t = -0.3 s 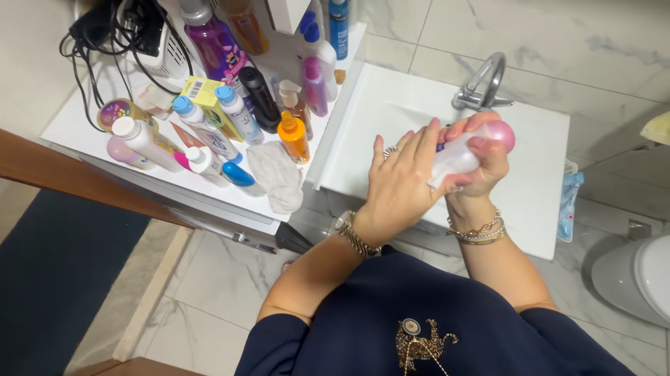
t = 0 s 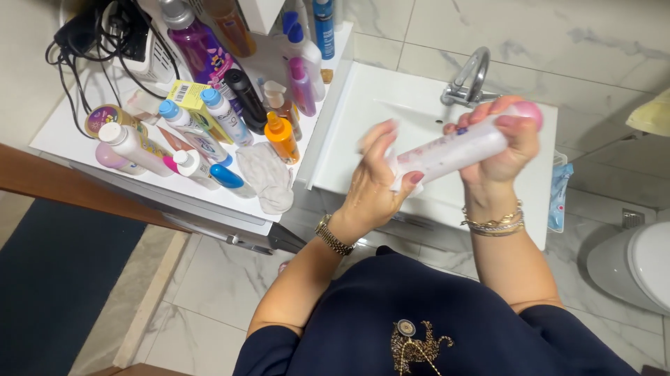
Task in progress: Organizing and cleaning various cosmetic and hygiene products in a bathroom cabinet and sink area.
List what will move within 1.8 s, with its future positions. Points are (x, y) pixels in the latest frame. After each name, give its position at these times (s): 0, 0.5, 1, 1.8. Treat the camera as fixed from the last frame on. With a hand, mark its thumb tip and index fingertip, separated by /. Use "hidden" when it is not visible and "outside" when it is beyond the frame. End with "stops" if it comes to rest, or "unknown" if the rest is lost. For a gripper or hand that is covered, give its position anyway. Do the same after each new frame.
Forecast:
white bottle with pink cap: (463, 147) (455, 149) (444, 158) (428, 149)
white wet wipe: (396, 170) (400, 190) (400, 178) (375, 166)
left hand: (425, 177)/(403, 135) (413, 199)/(416, 185) (412, 211)/(416, 195) (400, 198)/(401, 201)
right hand: (502, 121)/(492, 118) (487, 117)/(478, 115) (475, 122)/(462, 128) (449, 119)/(442, 122)

